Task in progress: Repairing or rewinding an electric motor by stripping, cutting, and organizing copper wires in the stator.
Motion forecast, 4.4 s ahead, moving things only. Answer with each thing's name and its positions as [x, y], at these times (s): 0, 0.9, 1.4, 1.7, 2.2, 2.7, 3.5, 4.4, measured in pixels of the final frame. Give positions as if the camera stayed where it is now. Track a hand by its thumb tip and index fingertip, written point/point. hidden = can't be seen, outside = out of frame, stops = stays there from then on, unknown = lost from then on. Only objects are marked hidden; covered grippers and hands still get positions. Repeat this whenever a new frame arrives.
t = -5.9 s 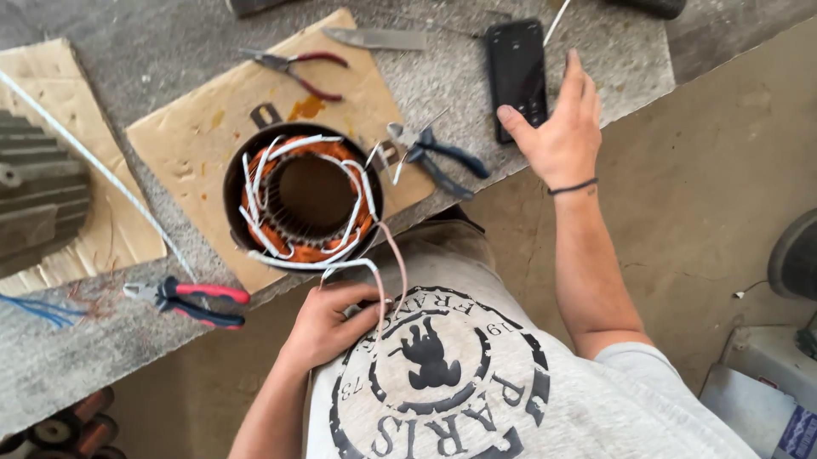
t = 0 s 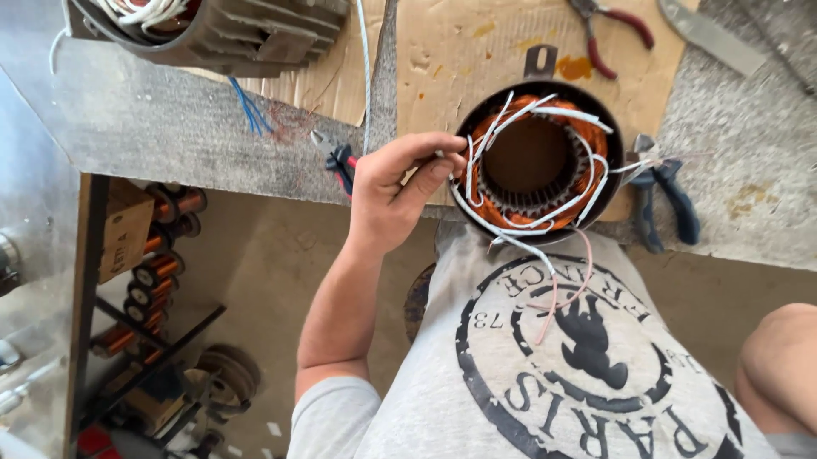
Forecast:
black smartphone: hidden hidden hidden [805, 430] [815, 363] [769, 227] [734, 206] hidden
short white insulating sleeve: [440, 157] [453, 165] [453, 172] [450, 172] [457, 164] [452, 169] [445, 174] hidden
left hand: [452, 158]/[463, 142] [456, 170]/[470, 146] [450, 189]/[452, 147] [456, 192]/[458, 156] [457, 188]/[446, 173] [453, 180]/[456, 155] [447, 185]/[449, 165] [456, 187]/[446, 177]

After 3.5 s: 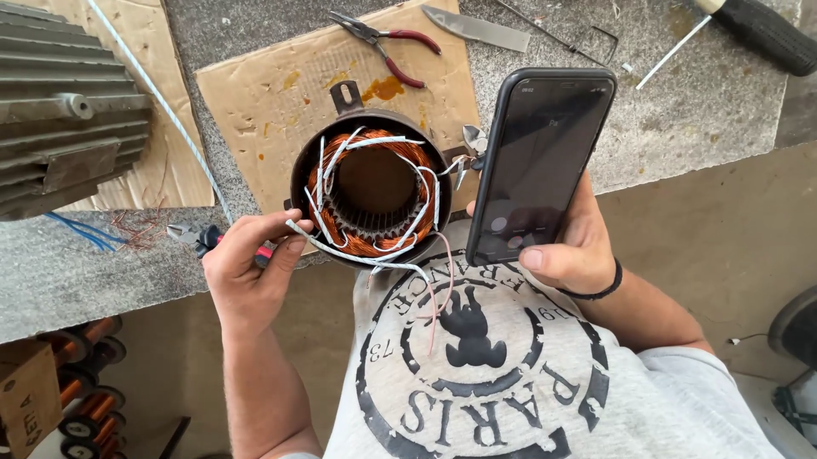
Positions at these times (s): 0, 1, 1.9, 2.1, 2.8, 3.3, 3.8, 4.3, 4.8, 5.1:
black smartphone: [539, 166] hidden [515, 176] stops
copper-wound motor stator: [371, 189] [359, 192] [355, 173] [356, 162] [351, 161] [351, 161] [354, 150] [348, 156] [355, 152] [352, 150]
short white insulating sleeve: [294, 226] hidden [332, 205] [335, 193] [295, 213] [297, 214] [303, 207] [315, 199] [327, 192] [323, 195]
left hand: [301, 235]/[293, 217] [307, 235]/[293, 229] [269, 237]/[280, 238] [269, 240]/[268, 227] [276, 223]/[269, 225] [261, 229]/[267, 227] [259, 228]/[269, 229] [259, 227]/[271, 221] [268, 225]/[274, 217] [266, 224]/[274, 216]
right hand: [525, 258]/[540, 150] [456, 192]/[453, 171] [328, 197]/[319, 181] [342, 198]/[335, 187] [306, 198]/[307, 184] [316, 200]/[313, 187] [329, 186]/[328, 174] [314, 204]/[316, 191] [327, 184]/[319, 178] [324, 189]/[316, 185]

